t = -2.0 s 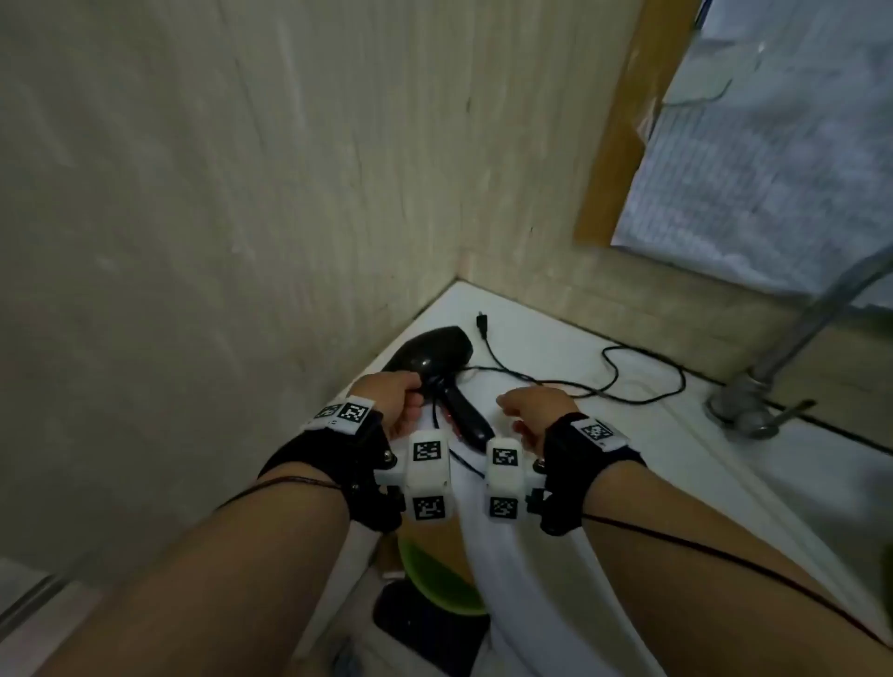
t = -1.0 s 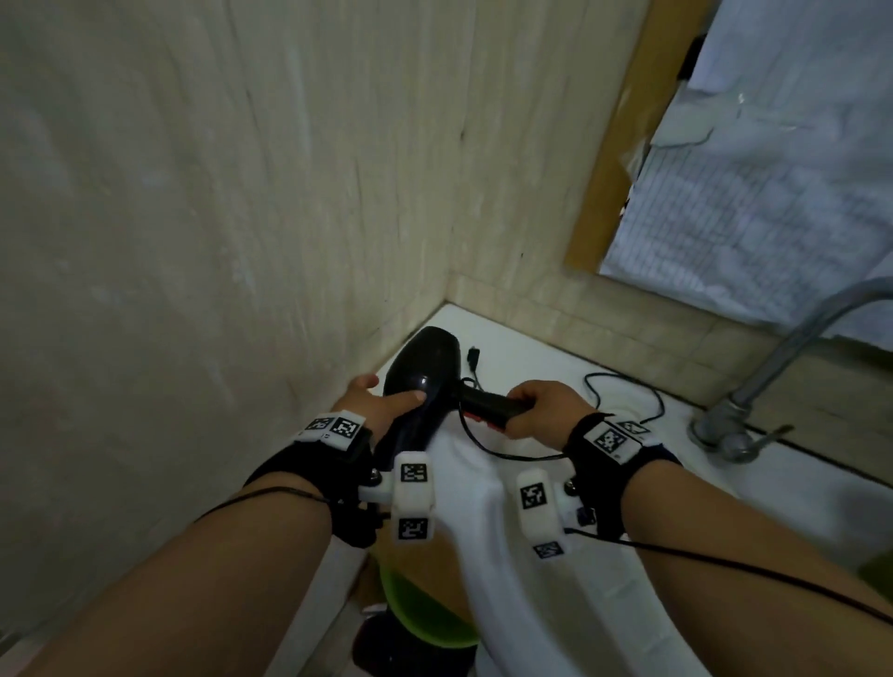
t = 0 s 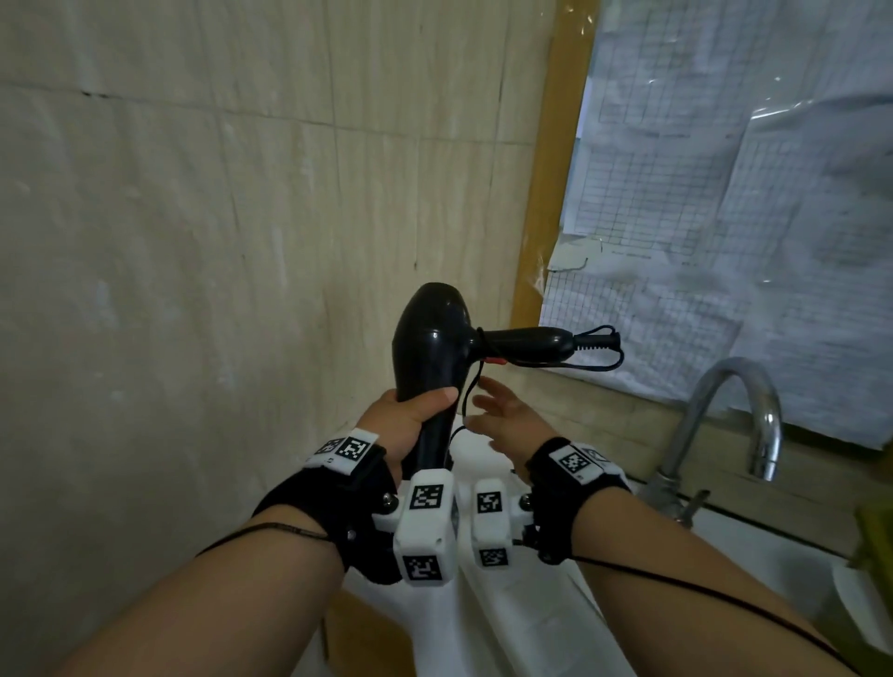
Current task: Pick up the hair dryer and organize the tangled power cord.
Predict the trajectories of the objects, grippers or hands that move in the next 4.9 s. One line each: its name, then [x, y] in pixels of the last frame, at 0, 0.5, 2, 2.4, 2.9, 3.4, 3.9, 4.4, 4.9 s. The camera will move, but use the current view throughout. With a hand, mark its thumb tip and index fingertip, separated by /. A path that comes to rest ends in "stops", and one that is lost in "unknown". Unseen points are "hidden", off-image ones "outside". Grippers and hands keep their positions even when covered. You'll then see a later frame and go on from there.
black hair dryer with power cord: [437, 349] [408, 340] [385, 335] [381, 320] [398, 328] [435, 356] [412, 357] [412, 373] [410, 365]
left hand: [456, 391]/[439, 400] [437, 387]/[389, 374] [403, 402]/[390, 391] [415, 371]/[387, 373] [424, 384]/[371, 358] [421, 429]/[396, 370] [411, 424]/[390, 392] [413, 434]/[391, 405] [419, 431]/[391, 399]
right hand: [458, 421]/[472, 378] [469, 428]/[462, 440] [524, 401]/[519, 403] [525, 416]/[516, 421] [520, 374]/[509, 379] [581, 349]/[589, 361] [550, 385]/[542, 388] [515, 407]/[518, 407] [589, 337]/[581, 343]

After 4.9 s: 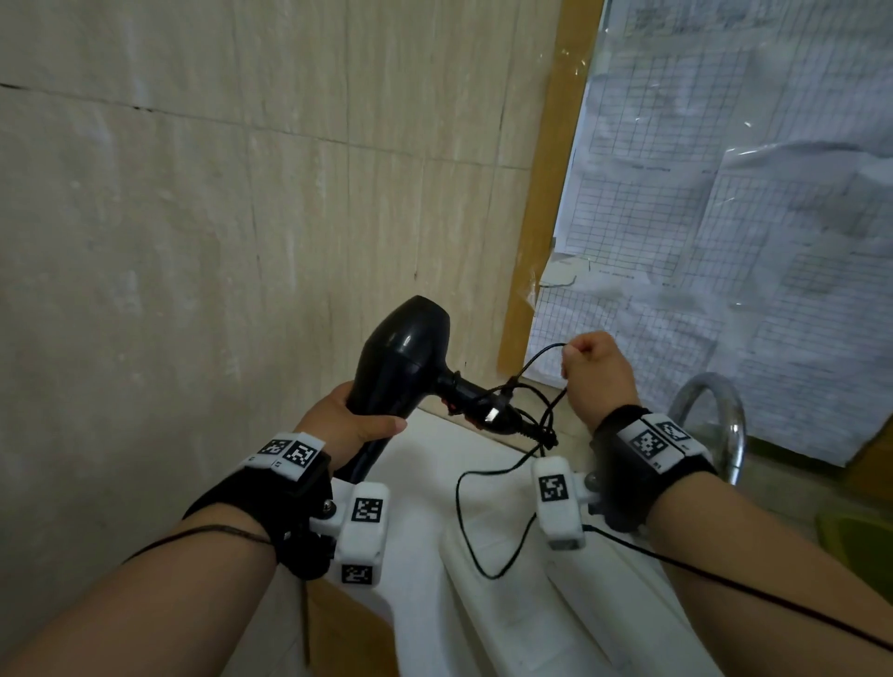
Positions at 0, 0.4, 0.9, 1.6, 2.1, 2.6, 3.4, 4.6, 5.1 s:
black hair dryer with power cord: [406, 364] [410, 372] [407, 360] [426, 335] [405, 337] [430, 349] [387, 337] [383, 332] [394, 339]
left hand: [412, 425]/[387, 396] [416, 432]/[400, 415] [402, 418]/[398, 418] [438, 388]/[425, 388] [415, 392]/[374, 361] [427, 418]/[403, 377] [409, 389]/[377, 374] [409, 381]/[386, 382] [408, 398]/[373, 372]
right hand: [572, 346]/[565, 351] [568, 372]/[555, 358] [547, 400]/[547, 392] [482, 410]/[480, 415] [480, 407]/[477, 415] [543, 362]/[553, 383] [482, 411]/[483, 421] [510, 392]/[494, 398] [512, 388]/[514, 398]

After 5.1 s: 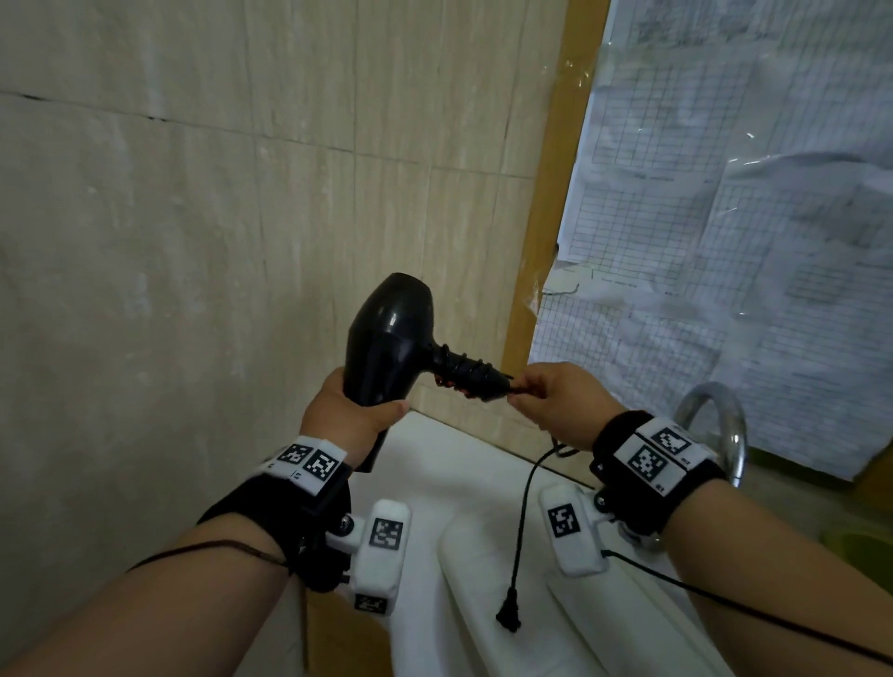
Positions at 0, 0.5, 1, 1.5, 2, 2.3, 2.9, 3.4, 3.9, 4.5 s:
black hair dryer with power cord: [395, 342] [416, 347] [402, 334] [396, 339] [421, 353] [422, 350] [407, 350] [416, 351] [426, 356] [428, 340]
left hand: [407, 401]/[373, 375] [419, 412]/[405, 390] [423, 385]/[419, 396] [414, 401]/[374, 370] [425, 428]/[400, 387] [426, 420]/[414, 399] [441, 406]/[403, 389] [424, 416]/[380, 367] [429, 434]/[403, 387] [436, 417]/[425, 389]
right hand: [510, 393]/[512, 402] [539, 370]/[534, 377] [480, 388]/[477, 401] [483, 386]/[478, 389] [539, 378]/[540, 384] [547, 393]/[534, 395] [470, 420]/[464, 413] [477, 388]/[476, 397] [559, 352]/[547, 353] [528, 396]/[523, 409]

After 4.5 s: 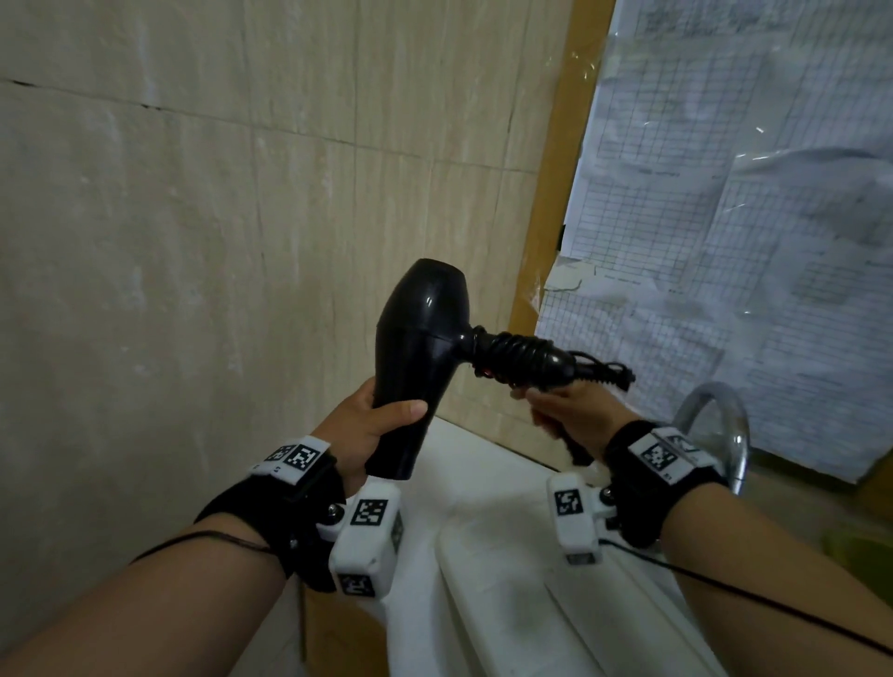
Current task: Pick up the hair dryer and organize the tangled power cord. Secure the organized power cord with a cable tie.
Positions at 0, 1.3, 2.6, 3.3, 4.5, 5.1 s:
black hair dryer with power cord: [427, 336] [427, 357] [524, 325] [543, 337] [557, 359] [565, 348]
left hand: [433, 414]/[424, 386] [405, 439]/[395, 367] [497, 421]/[510, 363] [510, 381]/[531, 407] [549, 432]/[551, 415] [554, 439]/[557, 405]
right hand: [528, 394]/[523, 407] [488, 392]/[472, 384] [511, 384]/[505, 368] [525, 402]/[529, 400] [539, 437]/[557, 436] [546, 437]/[575, 434]

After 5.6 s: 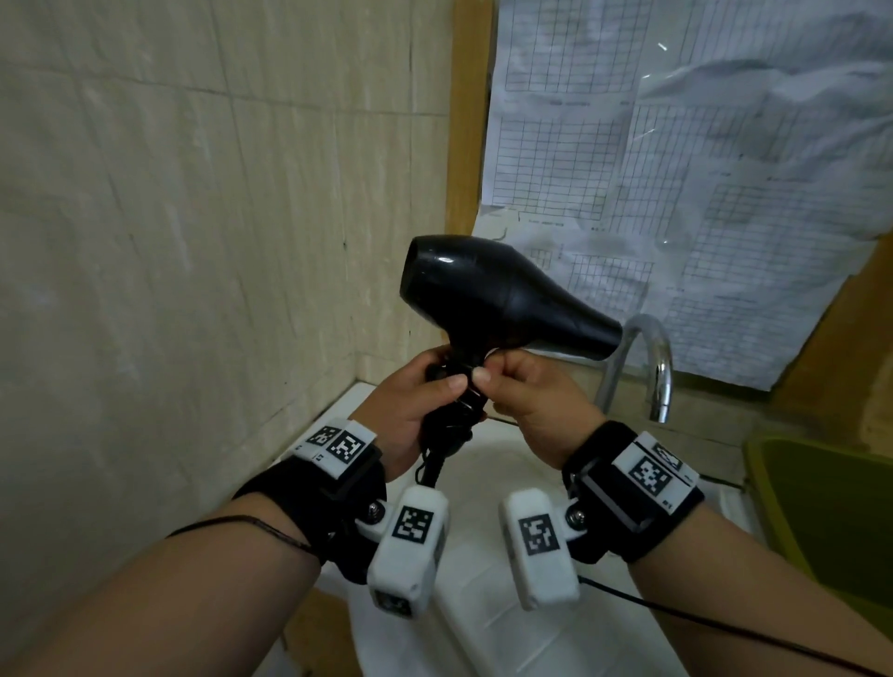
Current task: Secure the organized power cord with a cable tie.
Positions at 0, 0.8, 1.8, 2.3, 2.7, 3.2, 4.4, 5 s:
black hair dryer with power cord: [487, 304] [483, 303] [496, 306] [503, 310] [500, 303] [491, 304] [510, 316] [498, 303]
left hand: [461, 379]/[473, 354] [463, 367]/[478, 354] [476, 366]/[465, 335] [487, 385]/[499, 360] [483, 388]/[491, 349] [493, 383]/[490, 356] [504, 375]/[508, 354] [497, 367]/[495, 344]
right hand: [465, 378]/[494, 384] [470, 387]/[484, 379] [479, 368]/[490, 374] [478, 399]/[505, 391] [487, 402]/[489, 390] [494, 368]/[496, 374] [507, 379]/[509, 385] [494, 368]/[502, 375]

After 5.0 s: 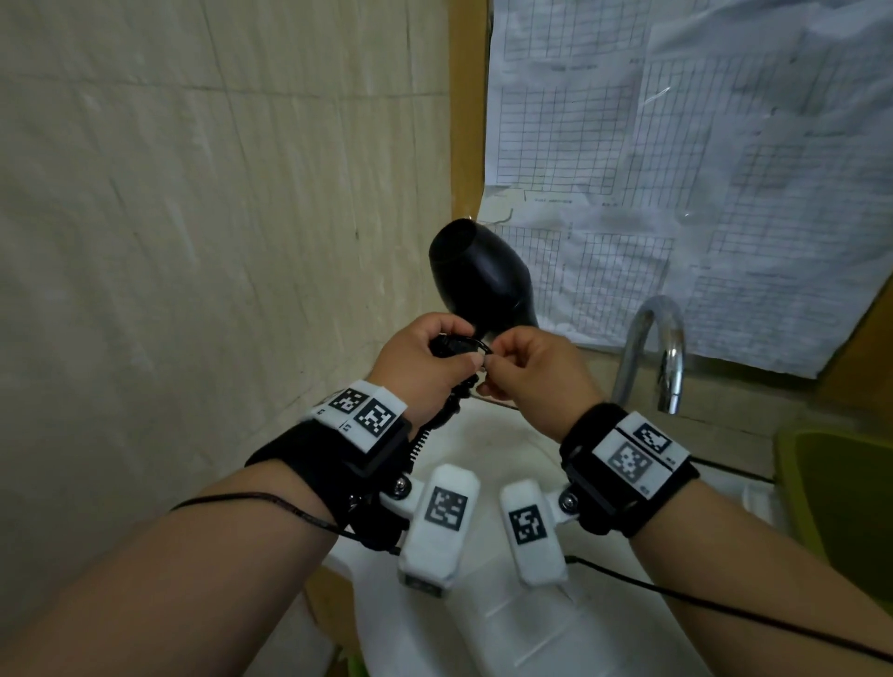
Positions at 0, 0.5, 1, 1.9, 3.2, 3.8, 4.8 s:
black hair dryer with power cord: [483, 288] [468, 272] [482, 275] [470, 275] [531, 311] [484, 316] [457, 331]
left hand: [483, 354]/[479, 330] [468, 342]/[462, 316] [465, 354]/[461, 323] [472, 350]/[458, 317] [520, 376]/[513, 349] [485, 369]/[470, 355] [469, 378]/[449, 369]
right hand: [482, 355]/[487, 363] [469, 339]/[476, 345] [474, 352]/[485, 349] [472, 346]/[479, 348] [531, 380]/[526, 373] [499, 376]/[493, 372] [473, 385]/[476, 382]

